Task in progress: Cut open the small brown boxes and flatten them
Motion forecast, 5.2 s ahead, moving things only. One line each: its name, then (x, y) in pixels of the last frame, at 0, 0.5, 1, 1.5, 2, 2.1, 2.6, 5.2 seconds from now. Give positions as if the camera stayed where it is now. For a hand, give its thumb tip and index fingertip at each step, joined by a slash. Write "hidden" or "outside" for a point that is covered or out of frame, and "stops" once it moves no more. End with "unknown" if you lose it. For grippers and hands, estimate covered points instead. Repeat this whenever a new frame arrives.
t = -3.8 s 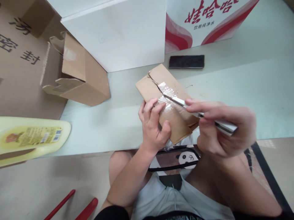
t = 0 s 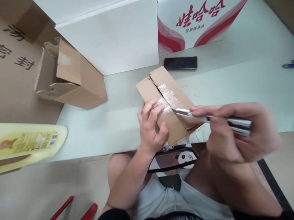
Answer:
small brown cardboard box: (170, 105) (169, 105) (139, 99) (148, 99) (150, 98) (151, 92) (150, 90) (146, 110)
silver utility knife: (212, 120) (256, 83) (198, 87) (187, 91) stops
left hand: (167, 123)/(165, 106) (162, 121)/(160, 105) (122, 107)/(118, 105) (124, 106)/(120, 103) (108, 104)/(122, 106) (108, 106)/(126, 105) (127, 104)/(125, 105) unknown
right hand: (212, 118)/(208, 118) (275, 88)/(256, 73) (187, 97)/(180, 96) (175, 108)/(170, 101) (170, 111)/(174, 106) (175, 104)/(180, 105) (174, 103)/(178, 102) (176, 103)/(178, 103)

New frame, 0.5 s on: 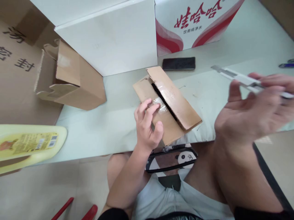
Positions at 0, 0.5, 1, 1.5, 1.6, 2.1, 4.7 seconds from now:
small brown cardboard box: (168, 105) (138, 100) (147, 99) (149, 98) (150, 92) (149, 90) (145, 110)
silver utility knife: (250, 83) (196, 87) (185, 91) stops
left hand: (160, 121)/(159, 106) (121, 107)/(118, 106) (123, 106)/(119, 104) (107, 104)/(121, 106) (107, 106)/(125, 105) (126, 104)/(124, 106) unknown
right hand: (269, 88)/(250, 73) (185, 97)/(179, 97) (174, 108)/(168, 101) (168, 111)/(172, 106) (173, 104)/(179, 105) (173, 104)/(177, 102) (175, 103)/(176, 103)

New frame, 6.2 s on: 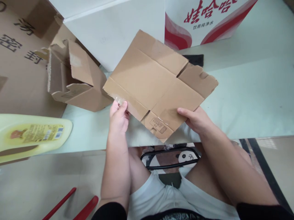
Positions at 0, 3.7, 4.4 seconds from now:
small brown cardboard box: (158, 84) (256, 24) (256, 24)
right hand: (177, 108)/(177, 94) (249, 52)/(235, 56) (115, 116)/(113, 112)

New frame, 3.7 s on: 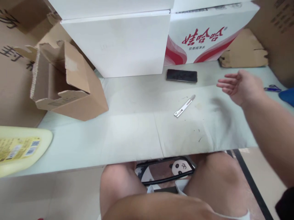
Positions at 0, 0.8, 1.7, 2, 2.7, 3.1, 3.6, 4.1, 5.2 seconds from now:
small brown cardboard box: (70, 82) (70, 82) (141, 122) (162, 126) (169, 136) (164, 119) (159, 120) (159, 118) (166, 109)
right hand: (235, 75)/(225, 77) (115, 129)/(113, 125) (194, 119)/(186, 123) (226, 120)/(221, 126) (213, 122)/(193, 109) (211, 123)/(192, 114) (187, 125)/(195, 96) (189, 121)/(179, 111) (191, 136)/(178, 119)

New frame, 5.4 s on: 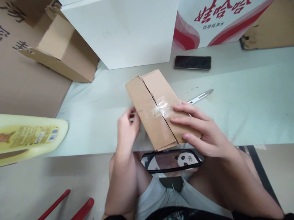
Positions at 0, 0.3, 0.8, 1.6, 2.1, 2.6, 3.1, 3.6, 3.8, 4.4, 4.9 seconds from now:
silver utility knife: (199, 98) (199, 98) (187, 101) hidden hidden hidden (192, 132) (188, 133) (196, 139) (194, 134) (188, 128)
small brown cardboard box: (161, 110) (162, 110) (163, 111) (167, 110) stops
left hand: (142, 111)/(141, 109) (151, 123)/(148, 103) (150, 124)/(147, 103) (157, 122)/(153, 102) stops
right hand: (181, 135)/(170, 122) (192, 128)/(175, 113) (187, 115)/(187, 117) unknown

